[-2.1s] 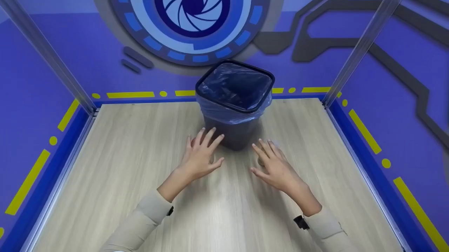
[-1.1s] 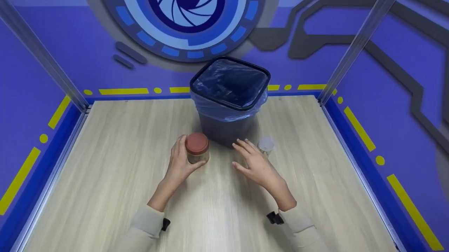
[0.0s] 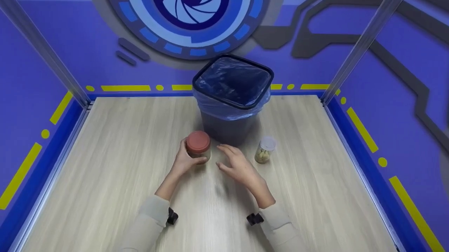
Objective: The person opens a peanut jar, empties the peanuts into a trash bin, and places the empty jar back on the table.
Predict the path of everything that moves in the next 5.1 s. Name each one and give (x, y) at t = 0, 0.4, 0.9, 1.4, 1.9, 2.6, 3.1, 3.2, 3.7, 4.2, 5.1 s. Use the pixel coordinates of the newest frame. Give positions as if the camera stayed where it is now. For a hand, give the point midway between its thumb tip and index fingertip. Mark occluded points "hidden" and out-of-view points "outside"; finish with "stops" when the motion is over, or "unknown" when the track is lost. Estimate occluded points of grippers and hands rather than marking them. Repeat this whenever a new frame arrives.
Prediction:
clear wide peanut jar: (199, 152) (199, 151) (199, 152) (198, 151) (201, 146) (211, 141) (212, 141) (212, 141) stops
red jar lid: (198, 141) (198, 142) (198, 142) (203, 143) (211, 142) (221, 138) stops
left hand: (201, 150) (203, 150) (202, 151) (204, 151) (207, 148) (212, 139) (214, 139) (215, 140) (218, 146) stops
right hand: (220, 157) (216, 156) (217, 154) (221, 151) (223, 148) (225, 140) (223, 139) (223, 140) (220, 144) (220, 146) (219, 139)

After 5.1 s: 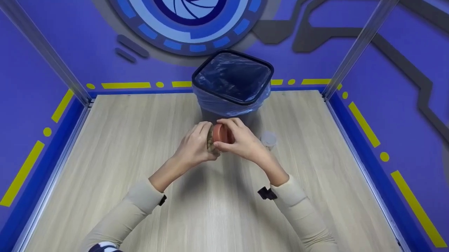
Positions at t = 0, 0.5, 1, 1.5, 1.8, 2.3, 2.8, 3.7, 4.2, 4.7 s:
right hand: (219, 135) (219, 143) (222, 132) (221, 134) (219, 139) (219, 132) (219, 136) (221, 132) (221, 146) (225, 145)

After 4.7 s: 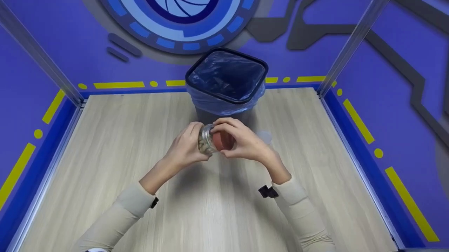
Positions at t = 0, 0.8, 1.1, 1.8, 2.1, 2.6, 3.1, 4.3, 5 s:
red jar lid: (222, 140) (228, 150) (227, 155) (221, 159) stops
left hand: (209, 143) (205, 147) (205, 146) (204, 148) (201, 147) (203, 147) (200, 145) (206, 142) (207, 141)
right hand: (220, 144) (227, 153) (229, 159) (223, 166) (221, 163) (222, 163) (234, 152) (258, 84) (259, 80)

